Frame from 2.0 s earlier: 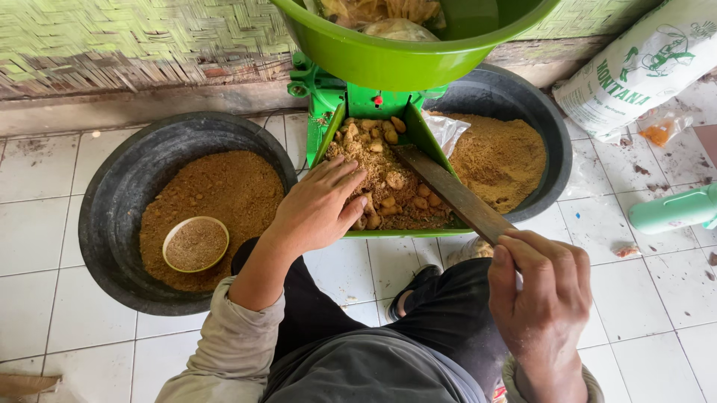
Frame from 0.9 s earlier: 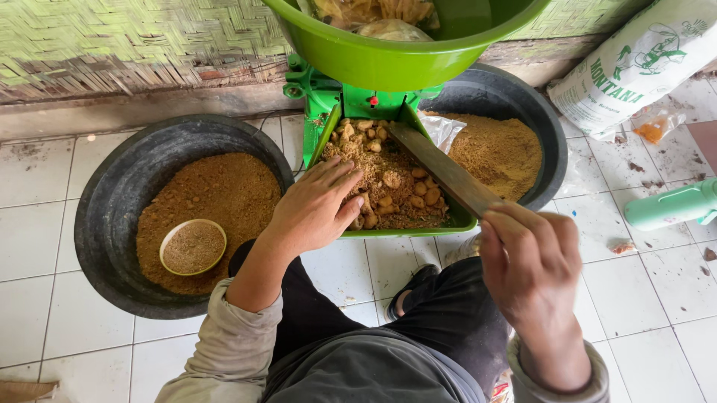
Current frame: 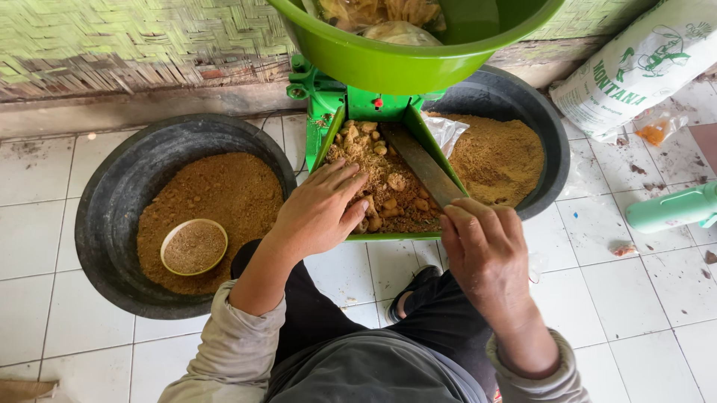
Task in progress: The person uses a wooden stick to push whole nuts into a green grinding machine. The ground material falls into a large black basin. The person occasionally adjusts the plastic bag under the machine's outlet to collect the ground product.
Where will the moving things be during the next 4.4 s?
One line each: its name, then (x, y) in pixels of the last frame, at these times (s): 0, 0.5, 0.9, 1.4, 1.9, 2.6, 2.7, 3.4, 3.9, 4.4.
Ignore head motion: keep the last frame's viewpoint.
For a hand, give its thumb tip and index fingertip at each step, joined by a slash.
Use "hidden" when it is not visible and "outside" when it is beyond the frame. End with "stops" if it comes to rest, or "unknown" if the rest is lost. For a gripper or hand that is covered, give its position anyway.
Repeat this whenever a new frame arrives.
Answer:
flat wooden stick: (431, 176) (417, 175) (435, 183) (466, 206) (445, 196) (434, 194) (433, 192) (431, 194) (447, 194) (474, 226)
right hand: (444, 217)/(452, 210) (425, 221)/(430, 209) (455, 237)/(462, 225) (498, 252)/(508, 246) (476, 243)/(483, 235) (463, 246)/(467, 236) (458, 244)/(462, 234) (423, 254)/(440, 237) (432, 264)/(445, 238) (485, 295)/(513, 279)

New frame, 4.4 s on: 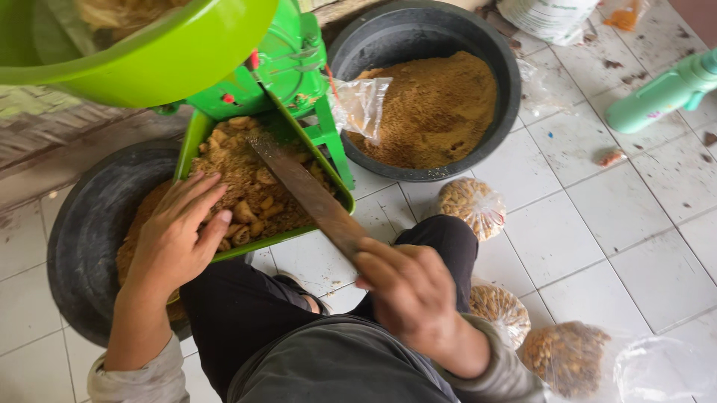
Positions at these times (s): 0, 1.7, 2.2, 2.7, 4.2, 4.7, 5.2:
flat wooden stick: (317, 206) hidden (428, 120) hidden hidden (425, 167) (427, 157)
right hand: (356, 274)/(366, 253) (372, 105)/(362, 110) (477, 117)/(472, 124) (361, 111)/(357, 111) (398, 130)/(392, 127) (416, 113)/(412, 108) (426, 154)/(431, 154)

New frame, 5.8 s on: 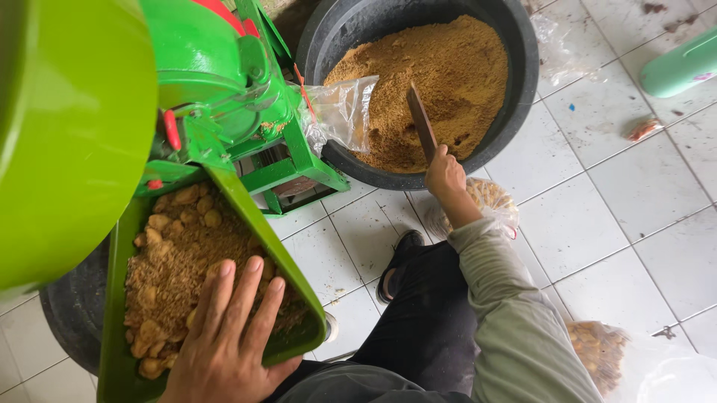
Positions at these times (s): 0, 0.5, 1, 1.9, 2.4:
flat wooden stick: (423, 125) (425, 171) (446, 188) (181, 378) (167, 314)
left hand: (302, 349)/(275, 280) (303, 330)/(274, 272) (204, 308)/(177, 247) (224, 178)/(227, 175) (219, 181)/(221, 177)
right hand: (434, 165)/(442, 153) (437, 194)/(447, 173) (525, 281)/(543, 213) (328, 323)/(333, 265) (296, 282)/(292, 238)

